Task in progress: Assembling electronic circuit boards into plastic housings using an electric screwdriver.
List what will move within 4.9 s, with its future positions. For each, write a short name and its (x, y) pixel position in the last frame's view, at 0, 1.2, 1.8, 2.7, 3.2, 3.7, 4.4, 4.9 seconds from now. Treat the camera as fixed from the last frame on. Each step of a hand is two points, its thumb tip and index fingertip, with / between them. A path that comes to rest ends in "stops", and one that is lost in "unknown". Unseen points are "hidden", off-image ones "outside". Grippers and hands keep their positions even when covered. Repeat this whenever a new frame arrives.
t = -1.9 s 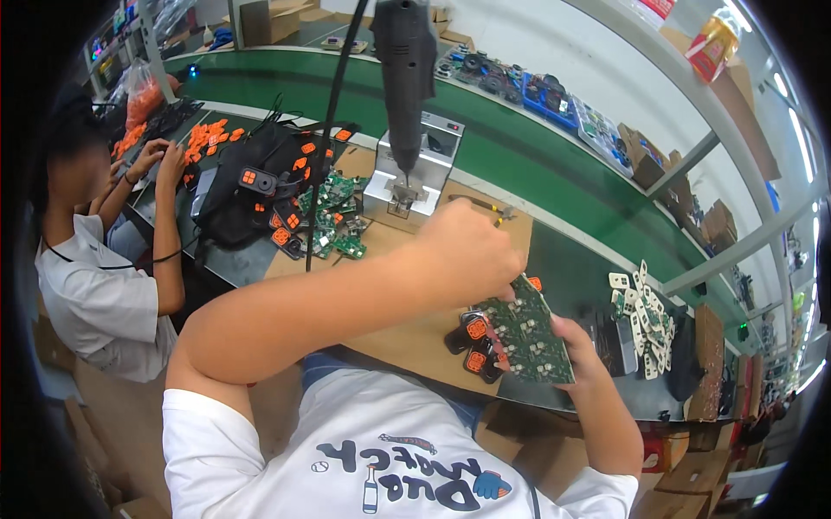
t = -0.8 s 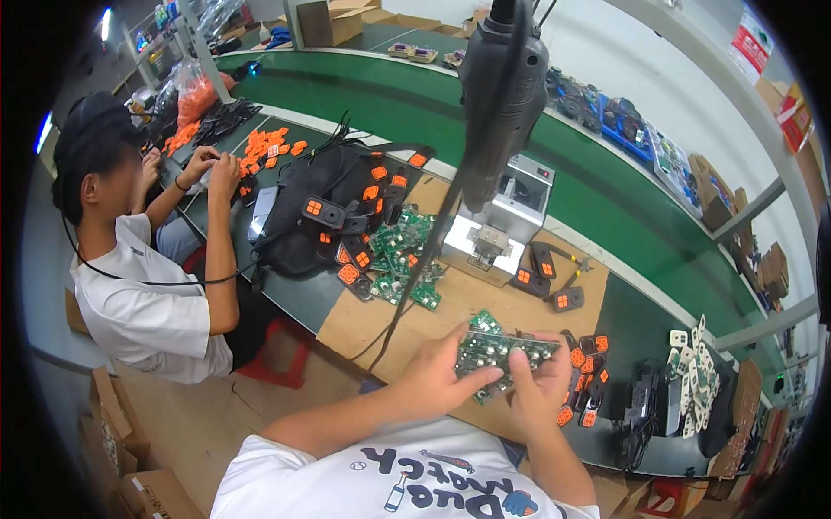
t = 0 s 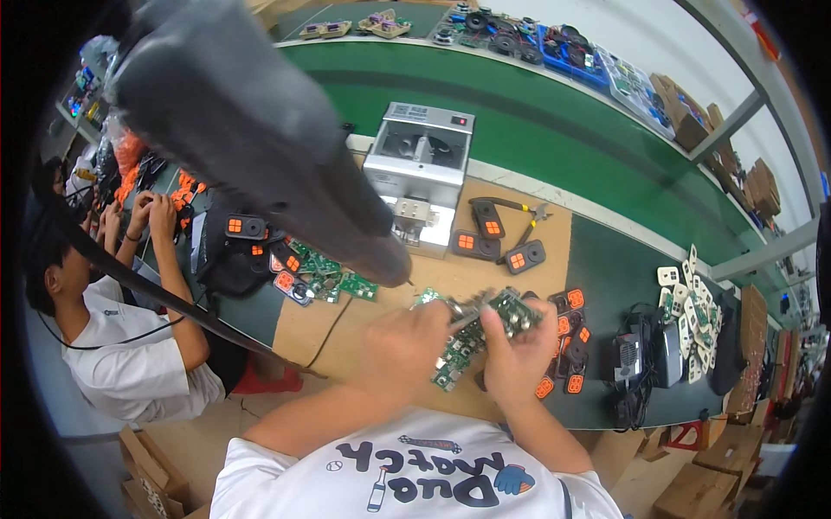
green circuit board panel: (483, 332) (413, 353) stops
green circuit board strip: hidden (377, 267) (380, 268) (337, 303) (379, 274) (357, 255) hidden hidden
left hand: (456, 329)/(433, 321) (355, 240)/(339, 234) (342, 221)/(362, 240) (336, 236)/(346, 266) (375, 238)/(363, 238) (330, 193)/(333, 226) (210, 372)/(154, 295) (210, 330)/(192, 273)
right hand: (492, 313)/(518, 302) (396, 284)/(399, 256) (394, 278)/(388, 260) (342, 318)/(364, 306) (360, 268)/(370, 265) (345, 259)/(360, 252) (470, 447)/(454, 414) (538, 302)/(529, 275)

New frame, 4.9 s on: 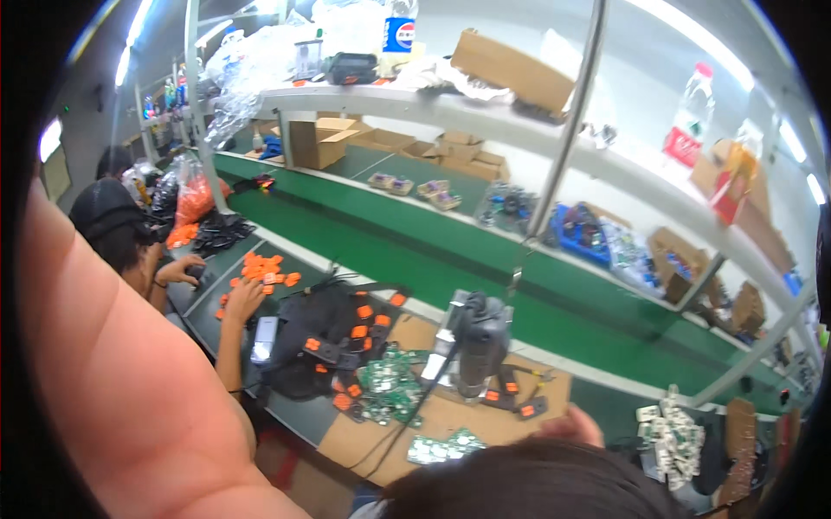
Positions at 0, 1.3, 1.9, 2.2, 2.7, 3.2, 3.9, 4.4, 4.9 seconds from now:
green circuit board panel: (448, 448) (448, 448) (448, 448) (448, 448) (448, 448) (448, 448) (487, 456) (495, 446) (501, 444)
green circuit board strip: hidden (439, 440) (439, 421) (422, 427) (435, 422) (403, 404) hidden hidden hidden
left hand: (372, 425)/(360, 387) (430, 410)/(423, 418) (437, 402)/(425, 406) (429, 393)/(421, 417) (437, 407)/(437, 398) (387, 360)/(395, 355) (459, 490)/(478, 468) (469, 433)/(477, 426) (488, 455)/(476, 438)
right hand: (553, 431)/(547, 417) (439, 455)/(438, 444) (427, 430)/(442, 439) (417, 438)/(430, 427) (417, 423)/(418, 416) (400, 411)/(420, 408) (481, 451)/(488, 431) (496, 438)/(496, 427) (505, 442)/(509, 429)

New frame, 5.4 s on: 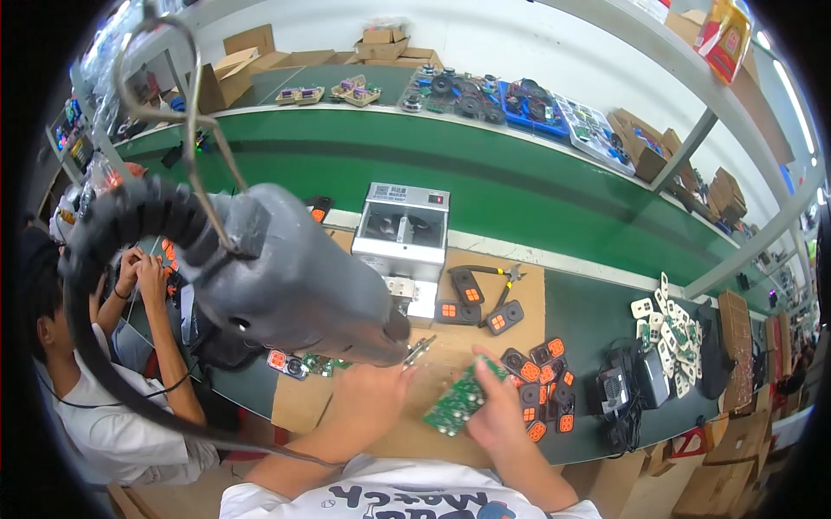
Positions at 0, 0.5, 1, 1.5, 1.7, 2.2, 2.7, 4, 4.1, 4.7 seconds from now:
green circuit board panel: (464, 396) (483, 393) (395, 425) (395, 425) (395, 425) (395, 425) (395, 425) (398, 413) (395, 411) (392, 407)
green circuit board strip: (418, 352) (410, 360) (401, 369) (377, 393) (393, 379) (367, 400) (390, 368) hidden hidden hidden
left hand: (417, 376)/(399, 360) (441, 371)/(458, 384) (388, 339)/(375, 327) (362, 348)/(362, 359) (331, 322)/(342, 337) (371, 361)/(372, 385) (393, 366)/(385, 347) (389, 376)/(382, 370) (386, 374)/(382, 375) (393, 370)/(381, 338)
right hand: (479, 361)/(475, 350) (572, 362)/(503, 316) (405, 392)/(412, 396) (388, 420)/(406, 417) (398, 399)/(408, 392) (376, 408)/(390, 400) (379, 386)/(392, 373) (390, 438)/(412, 401) (389, 439)/(407, 407) (385, 395)/(406, 406)

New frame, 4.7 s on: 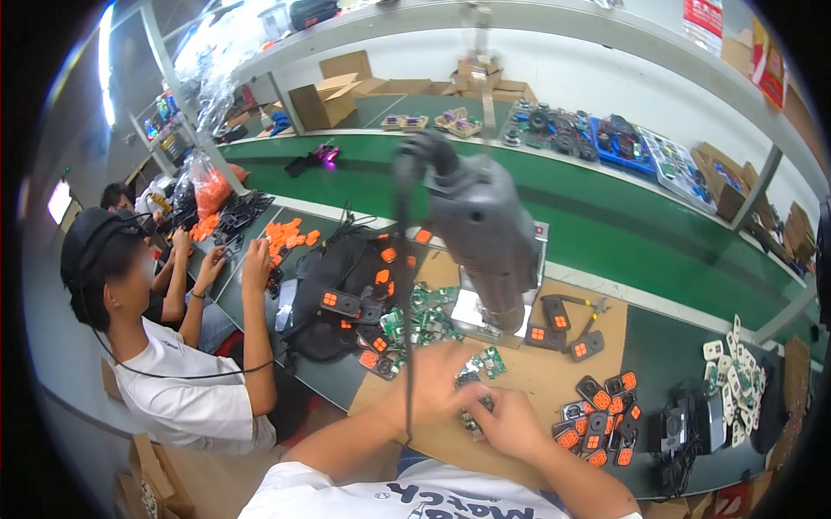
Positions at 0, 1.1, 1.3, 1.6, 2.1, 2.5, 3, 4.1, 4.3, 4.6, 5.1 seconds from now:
gray electric screwdriver: (484, 240) (484, 240) (484, 240) (484, 240) (484, 240) (484, 240) (484, 240) (484, 240) (484, 240) (484, 240) (457, 177)
small green circuit board: hidden hidden (402, 367) (417, 361) (524, 423) (545, 398) (544, 409) (545, 409) (541, 421) (540, 416) (567, 391)
black and orange plastic housing: hidden (598, 389) (598, 389) (598, 389) (579, 378) (559, 379) (549, 400) (553, 411) (550, 419) (549, 412) (562, 388)
left hand: (480, 379)/(475, 349) (456, 371)/(448, 392) (410, 335)/(411, 374) (425, 348)/(426, 347) (508, 426)/(527, 408) (538, 409)/(539, 393) (532, 417)/(522, 396) (531, 418)/(540, 394) (525, 426)/(534, 404) (527, 427)/(534, 402) (518, 224)/(515, 223)
right hand: (466, 403)/(482, 417) (440, 422)/(448, 436) (444, 420)/(454, 439) (495, 400)/(523, 410) (564, 390)/(570, 374) (561, 388)/(551, 375) (538, 415)/(546, 389) (541, 418)/(553, 393) (532, 431)/(548, 405) (535, 424)/(546, 404) (580, 362)/(554, 370)

